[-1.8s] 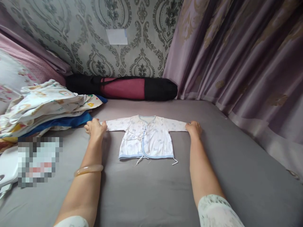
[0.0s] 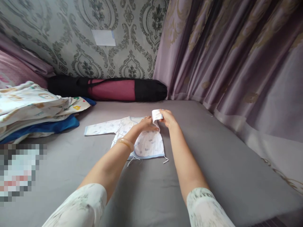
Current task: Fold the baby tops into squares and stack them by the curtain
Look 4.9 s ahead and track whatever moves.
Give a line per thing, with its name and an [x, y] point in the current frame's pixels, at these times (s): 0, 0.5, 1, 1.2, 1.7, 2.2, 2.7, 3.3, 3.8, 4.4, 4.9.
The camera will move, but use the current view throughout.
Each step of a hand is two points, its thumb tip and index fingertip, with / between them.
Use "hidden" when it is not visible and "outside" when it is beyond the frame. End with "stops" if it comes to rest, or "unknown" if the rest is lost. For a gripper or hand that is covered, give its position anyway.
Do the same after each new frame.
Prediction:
left hand: [158, 130]/[155, 120] [135, 131]/[134, 126] [135, 133]/[133, 128] [135, 133]/[133, 128] [134, 133]/[133, 127] [134, 133]/[132, 127] [134, 133]/[131, 125] [106, 124]/[108, 122] [95, 127]/[91, 127] [90, 113]/[90, 115] [115, 108]/[114, 112]
right hand: [159, 110]/[158, 111] [148, 114]/[148, 115] [140, 119]/[139, 123] [138, 124]/[136, 127] [146, 122]/[152, 117] [137, 124]/[138, 119] [134, 125]/[135, 119] [122, 125]/[123, 118] [119, 128]/[121, 121] [118, 124]/[119, 121] [134, 115]/[131, 115]

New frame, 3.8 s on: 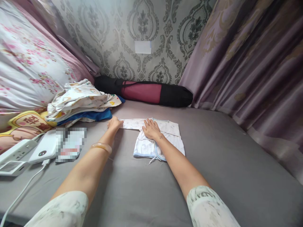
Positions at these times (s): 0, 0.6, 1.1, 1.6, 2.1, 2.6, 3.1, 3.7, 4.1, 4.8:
left hand: [123, 122]/[119, 122] [123, 110]/[123, 111] [144, 108]/[143, 112] [150, 113]/[151, 116] [146, 127]/[149, 121] [154, 126]/[155, 122] [158, 130]/[158, 124] [158, 129]/[157, 123] [157, 128]/[151, 122] [157, 128]/[155, 121]
right hand: [143, 127]/[145, 121] [143, 124]/[143, 121] [159, 118]/[155, 117] [165, 119]/[161, 122] [166, 127]/[166, 123] [162, 127]/[162, 120] [160, 132]/[160, 124] [162, 130]/[160, 125] [162, 129]/[166, 124] [162, 128]/[164, 121]

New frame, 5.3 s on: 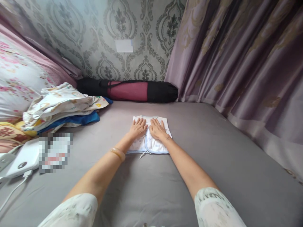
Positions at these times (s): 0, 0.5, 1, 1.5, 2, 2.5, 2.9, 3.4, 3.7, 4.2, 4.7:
left hand: [147, 125]/[145, 120] [144, 124]/[139, 119] [132, 128]/[129, 124] [133, 147]/[130, 134] [133, 141]/[131, 136] [149, 143]/[149, 133] [141, 144]/[139, 134] [131, 146]/[130, 138] [129, 147]/[128, 139] [124, 154]/[131, 146] [132, 134]/[133, 135]
right hand: [151, 125]/[151, 119] [155, 124]/[158, 118] [167, 127]/[167, 123] [170, 146]/[168, 141] [169, 143]/[166, 140] [154, 142]/[152, 133] [143, 144]/[141, 134] [166, 132]/[165, 126] [173, 144]/[171, 139] [175, 153]/[166, 149] [169, 136]/[165, 135]

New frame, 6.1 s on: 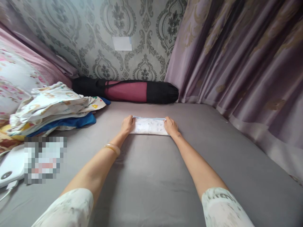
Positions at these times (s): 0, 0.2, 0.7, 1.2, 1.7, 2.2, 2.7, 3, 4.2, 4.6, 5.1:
left hand: [134, 118]/[134, 120] [134, 118]/[133, 119] [134, 117]/[132, 120] [146, 124]/[146, 119] [147, 125]/[146, 120] [143, 124]/[140, 118] [138, 124]/[134, 118] [138, 124]/[135, 118] [149, 126]/[148, 121] [144, 123]/[144, 117] [141, 124]/[140, 122]
right hand: [166, 121]/[164, 120] [166, 120]/[165, 119] [165, 119]/[165, 121] [151, 124]/[149, 117] [148, 126]/[147, 120] [153, 125]/[154, 119] [159, 125]/[161, 120] [161, 125]/[163, 119] [152, 126]/[152, 121] [149, 124]/[149, 118] [146, 125]/[145, 121]

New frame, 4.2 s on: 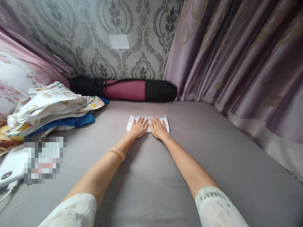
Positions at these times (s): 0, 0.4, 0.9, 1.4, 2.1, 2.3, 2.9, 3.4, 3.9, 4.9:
left hand: [148, 125]/[147, 120] [143, 122]/[143, 116] [140, 123]/[140, 121] [133, 123]/[132, 119] [130, 121]/[131, 117] [129, 121]/[131, 117] [124, 125]/[126, 117] [127, 122]/[129, 116] [126, 118]/[132, 117] [138, 128]/[138, 123]
right hand: [151, 124]/[151, 119] [148, 122]/[148, 117] [145, 124]/[145, 120] [141, 124]/[142, 119] [137, 123]/[138, 119] [135, 122]/[136, 118] [128, 123]/[130, 118] [135, 124]/[137, 119] [147, 124]/[147, 120] [159, 125]/[162, 119]

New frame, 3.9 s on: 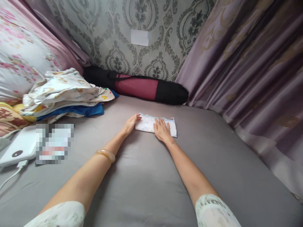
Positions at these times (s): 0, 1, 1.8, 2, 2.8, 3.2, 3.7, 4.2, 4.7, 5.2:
white baby top with blue trim: [156, 125] [156, 125] [156, 125] [156, 125] [157, 123] [161, 116] [157, 134] [158, 136] [156, 134] [156, 134]
left hand: [137, 114]/[141, 115] [146, 127]/[146, 121] [148, 116]/[146, 114] [149, 114]/[147, 114] [145, 115]/[146, 114] [147, 108]/[146, 106] [138, 136]/[144, 138] [142, 133]/[146, 130] [154, 133]/[154, 126] [152, 131]/[152, 124]
right hand: [155, 124]/[155, 119] [167, 126]/[170, 121] [170, 123]/[167, 121] [169, 123]/[167, 121] [173, 120]/[171, 118] [178, 117]/[175, 114] [176, 141]/[171, 141] [173, 141]/[165, 136] [156, 134]/[155, 126] [156, 133]/[154, 124]

